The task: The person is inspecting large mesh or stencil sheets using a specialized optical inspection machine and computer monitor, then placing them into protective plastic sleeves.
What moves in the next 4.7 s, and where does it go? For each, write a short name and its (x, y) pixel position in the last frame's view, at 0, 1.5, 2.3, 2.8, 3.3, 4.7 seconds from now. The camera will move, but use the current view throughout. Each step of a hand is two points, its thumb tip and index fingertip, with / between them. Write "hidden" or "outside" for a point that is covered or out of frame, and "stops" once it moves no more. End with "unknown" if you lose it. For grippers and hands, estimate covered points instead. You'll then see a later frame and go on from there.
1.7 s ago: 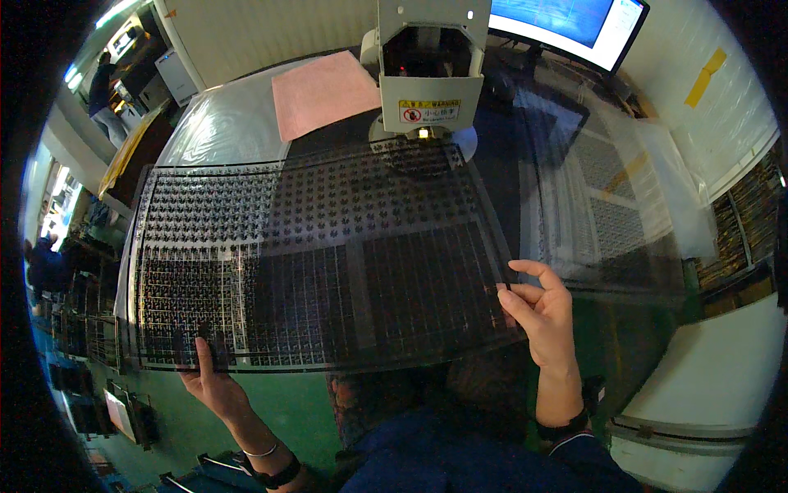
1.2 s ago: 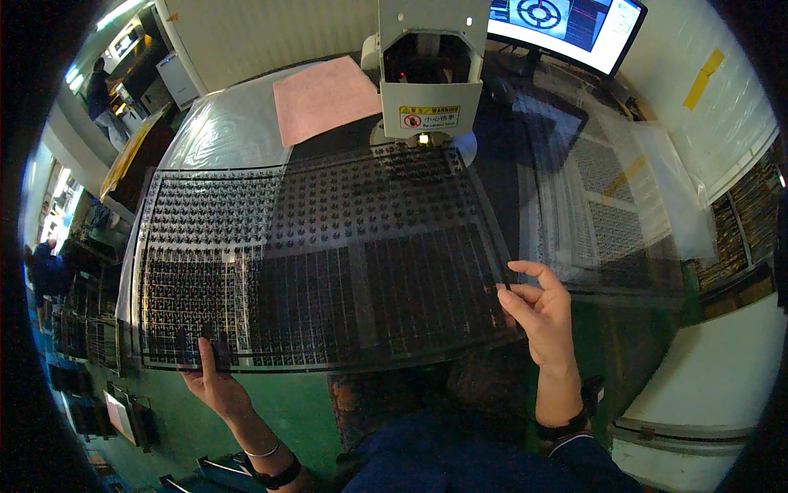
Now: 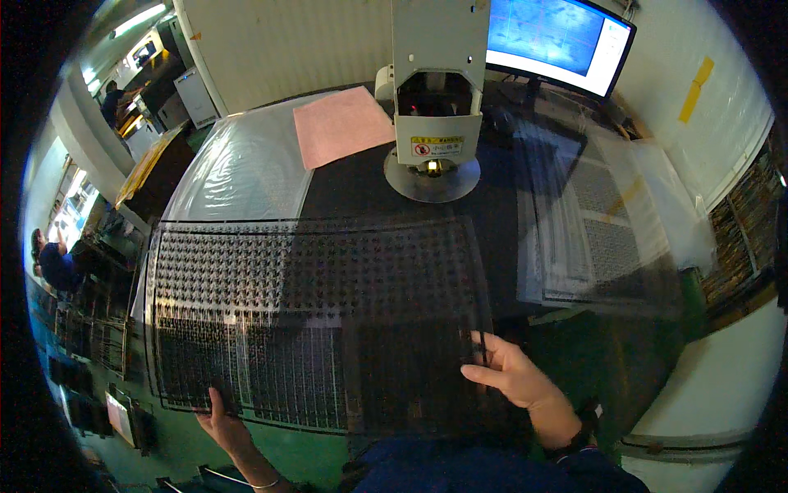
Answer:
black patterned film sheets: (308, 320) (521, 305) (520, 281) (518, 275) stops
left hand: (211, 391)/(200, 381) (374, 365)/(373, 376) (411, 382)/(402, 341) (417, 374)/(407, 331) unknown
right hand: (466, 370)/(458, 334) (664, 362)/(665, 350) (662, 343)/(661, 332) (662, 338)/(661, 328) stops

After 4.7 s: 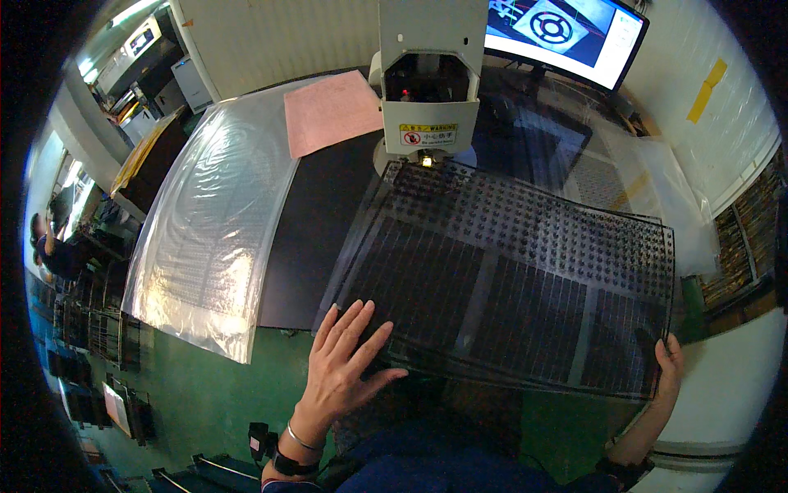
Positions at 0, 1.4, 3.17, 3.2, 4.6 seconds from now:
black patterned film sheets: (515, 271) (529, 306) (530, 290) (530, 290) (428, 254)
left hand: (401, 373)/(389, 327) (350, 348)/(355, 362) (367, 347)/(374, 353) (369, 348)/(374, 354) (232, 370)/(231, 354)
right hand: (659, 344)/(658, 332) (669, 371)/(674, 347) (668, 361)/(671, 337) (668, 361)/(671, 337) (644, 297)/(649, 272)

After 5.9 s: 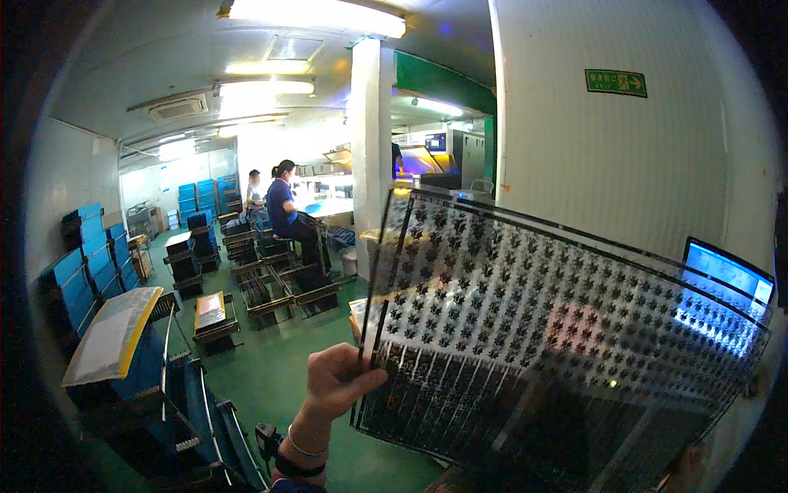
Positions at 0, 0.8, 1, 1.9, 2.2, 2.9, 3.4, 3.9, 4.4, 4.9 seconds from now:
black patterned film sheets: (548, 357) (552, 356) (552, 355) (576, 347) (565, 358) (577, 443) (555, 320) (562, 326) (553, 308) (556, 349)
left hand: (384, 364)/(373, 363) (362, 345)/(356, 362) (314, 342)/(314, 342) (343, 345)/(343, 352) (363, 338)/(360, 326) (504, 411)/(509, 397) (462, 320)/(462, 317) (461, 334)/(462, 331) (443, 311)/(444, 306) (428, 307)/(433, 305)
right hand: (685, 459)/(697, 440) (687, 464)/(696, 443) (668, 435)/(673, 425) (673, 437)/(684, 422) (660, 444)/(667, 431) (653, 459)/(656, 453) (627, 471)/(647, 426) (598, 476)/(600, 458) (600, 491)/(604, 466) (643, 441)/(647, 421)

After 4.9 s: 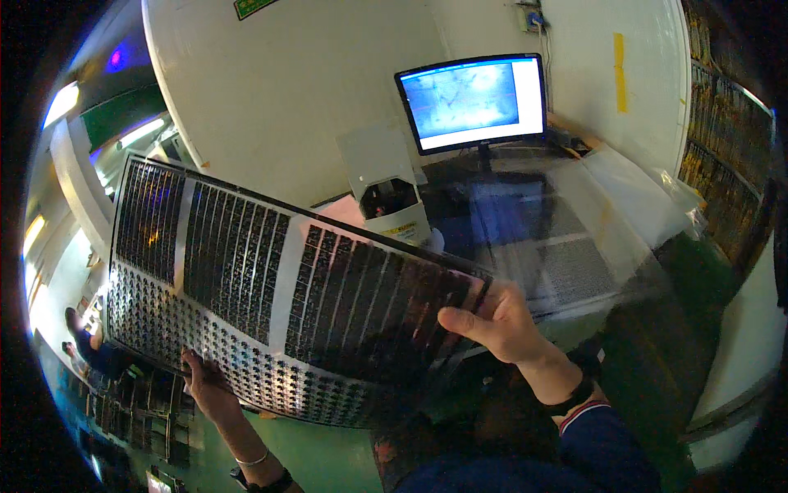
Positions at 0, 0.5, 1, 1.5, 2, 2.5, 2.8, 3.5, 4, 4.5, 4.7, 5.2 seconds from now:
black patterned film sheets: (277, 302) (271, 304) (269, 307) (272, 306) (308, 263) (565, 211) (581, 236) (570, 249) (563, 238) stops
clear plastic sleeve with patterned sheets: (239, 309) (239, 309) (239, 309) (239, 309) (239, 309) (239, 309) (239, 309) (239, 309) (256, 334) (262, 334) (253, 336) (250, 343)
left hand: (185, 354)/(190, 347) (189, 357)/(191, 346) (194, 370)/(192, 356) (196, 370)/(197, 356) (211, 342)/(215, 327) (429, 386)/(433, 359) (385, 409)/(387, 395) (262, 406)/(248, 403) (237, 392)/(231, 396) (225, 387)/(222, 387) (273, 386)/(258, 375) (295, 399)/(292, 390)
right hand: (442, 319)/(429, 294) (454, 286)/(462, 292) (451, 273)/(468, 285) (453, 269)/(467, 279) (462, 336)/(456, 332) (604, 297)/(604, 290) (606, 287)/(602, 281) (626, 288)/(631, 269) (467, 295)/(463, 281) (462, 304)/(457, 297) (465, 303)/(460, 296) (472, 303)/(465, 298)

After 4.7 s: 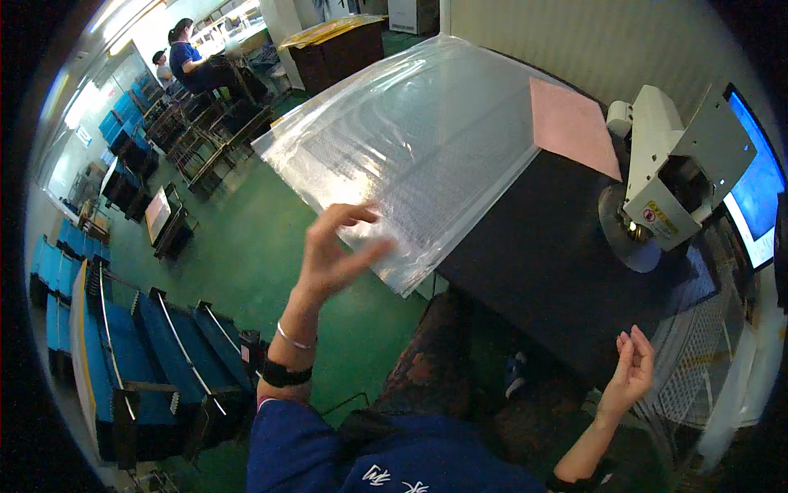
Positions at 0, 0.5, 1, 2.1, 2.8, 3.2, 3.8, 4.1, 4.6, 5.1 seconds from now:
clear plastic sleeve with patterned sheets: (412, 154) (399, 158) (396, 155) (401, 157) (402, 159) (403, 157) (403, 156) (402, 160) (397, 159) (398, 132)
left hand: (383, 236)/(374, 205) (397, 270)/(404, 258) (390, 255)/(389, 248) (352, 215)/(370, 197) (410, 267)/(414, 230) (408, 267)/(415, 231) (412, 272)/(422, 230) (376, 268)/(394, 239) (379, 254)/(387, 246) (367, 179)/(367, 180)

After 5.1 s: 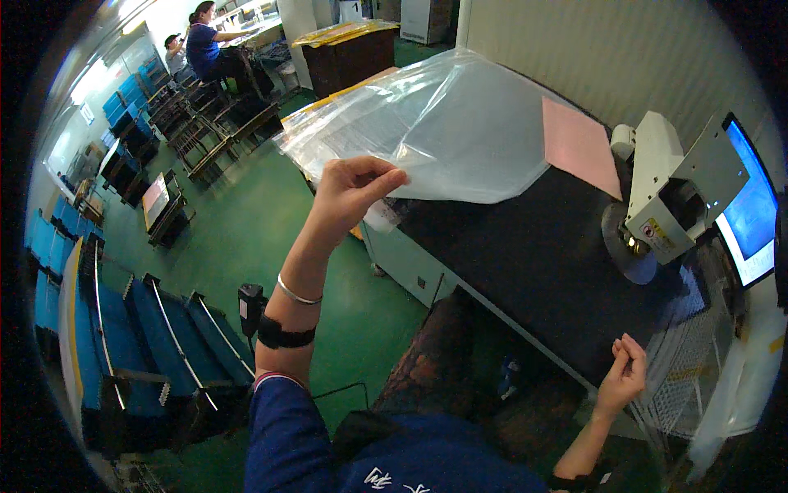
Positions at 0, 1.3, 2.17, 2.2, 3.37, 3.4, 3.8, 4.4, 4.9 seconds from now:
clear plastic sleeve with patterned sheets: (431, 136) (395, 156) (405, 173) (404, 174) (395, 166) (397, 166) (386, 163) (408, 163) (381, 157)
left hand: (400, 177)/(399, 178) (367, 221)/(369, 205) (325, 144)/(322, 143) (328, 139)/(327, 140) (280, 112)/(281, 106) (279, 113)/(280, 108) (353, 223)/(358, 220) (331, 150)/(333, 147) (396, 108)/(408, 101)
right hand: (626, 348)/(625, 340) (434, 216)/(438, 206) (456, 183)/(450, 189) (455, 185)/(450, 190) (432, 249)/(444, 219) (434, 247)/(443, 223) (459, 183)/(462, 195) (439, 177)/(445, 183) (464, 170)/(475, 142)

